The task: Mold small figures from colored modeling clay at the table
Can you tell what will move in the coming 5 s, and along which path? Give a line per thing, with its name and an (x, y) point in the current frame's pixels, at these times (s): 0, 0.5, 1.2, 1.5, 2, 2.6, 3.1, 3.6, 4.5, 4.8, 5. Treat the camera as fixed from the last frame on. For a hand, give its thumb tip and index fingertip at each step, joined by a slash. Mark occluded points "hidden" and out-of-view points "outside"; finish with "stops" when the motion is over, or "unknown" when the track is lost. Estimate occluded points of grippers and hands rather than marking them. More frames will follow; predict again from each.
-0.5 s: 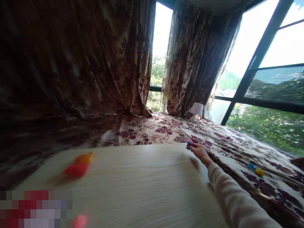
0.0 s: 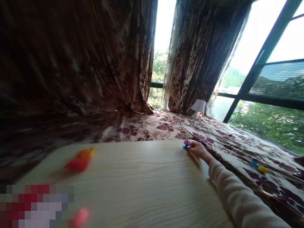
right hand: (188, 148)/(187, 146) outside unknown

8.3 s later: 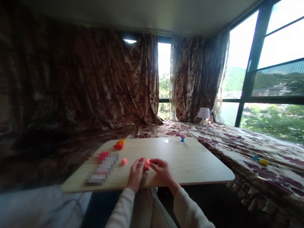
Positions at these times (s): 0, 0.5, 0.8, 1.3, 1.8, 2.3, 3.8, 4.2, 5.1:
right hand: (149, 164)/(148, 162) (150, 162)/(150, 161) (150, 163)/(149, 164) (151, 161)/(149, 166) stops

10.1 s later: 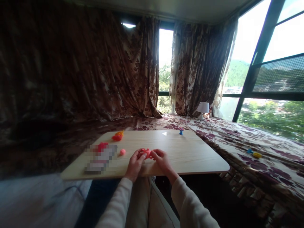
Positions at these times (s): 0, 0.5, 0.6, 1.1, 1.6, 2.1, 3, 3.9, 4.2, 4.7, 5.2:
pink spiky clay figure: (146, 153) (146, 154) (146, 155) (146, 155) (145, 155) (147, 154) (149, 152) stops
left hand: (147, 153)/(145, 150) (146, 152)/(145, 151) (145, 152)/(145, 151) (144, 151)/(145, 151) (143, 150)/(145, 150) (145, 152)/(143, 148) (143, 149)/(147, 150) (150, 154)/(150, 153) (151, 155)/(151, 155) (152, 154)/(153, 155) (150, 154)/(152, 158)
right hand: (151, 151)/(150, 154) (150, 152)/(148, 153) (150, 153)/(148, 154) (150, 155)/(148, 151) (150, 153)/(149, 153) (155, 148)/(150, 150) (151, 152)/(152, 146) (156, 148)/(155, 144) stops

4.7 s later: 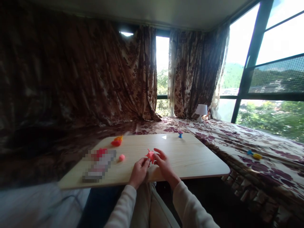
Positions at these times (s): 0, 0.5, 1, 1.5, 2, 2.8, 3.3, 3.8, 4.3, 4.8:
left hand: (151, 159)/(152, 160) (149, 159)/(151, 164) (145, 157)/(145, 155) (144, 158)/(146, 155) (144, 157)/(147, 154) (144, 157)/(144, 153) (144, 156)/(143, 152) (145, 157)/(145, 155) stops
right hand: (153, 154)/(153, 149) (154, 154)/(153, 149) (155, 152)/(152, 151) (154, 153)/(149, 156) (151, 157)/(149, 158) (153, 153)/(150, 155) (153, 153)/(150, 155) (150, 156)/(148, 158) (153, 154)/(150, 157) (149, 158)/(148, 159)

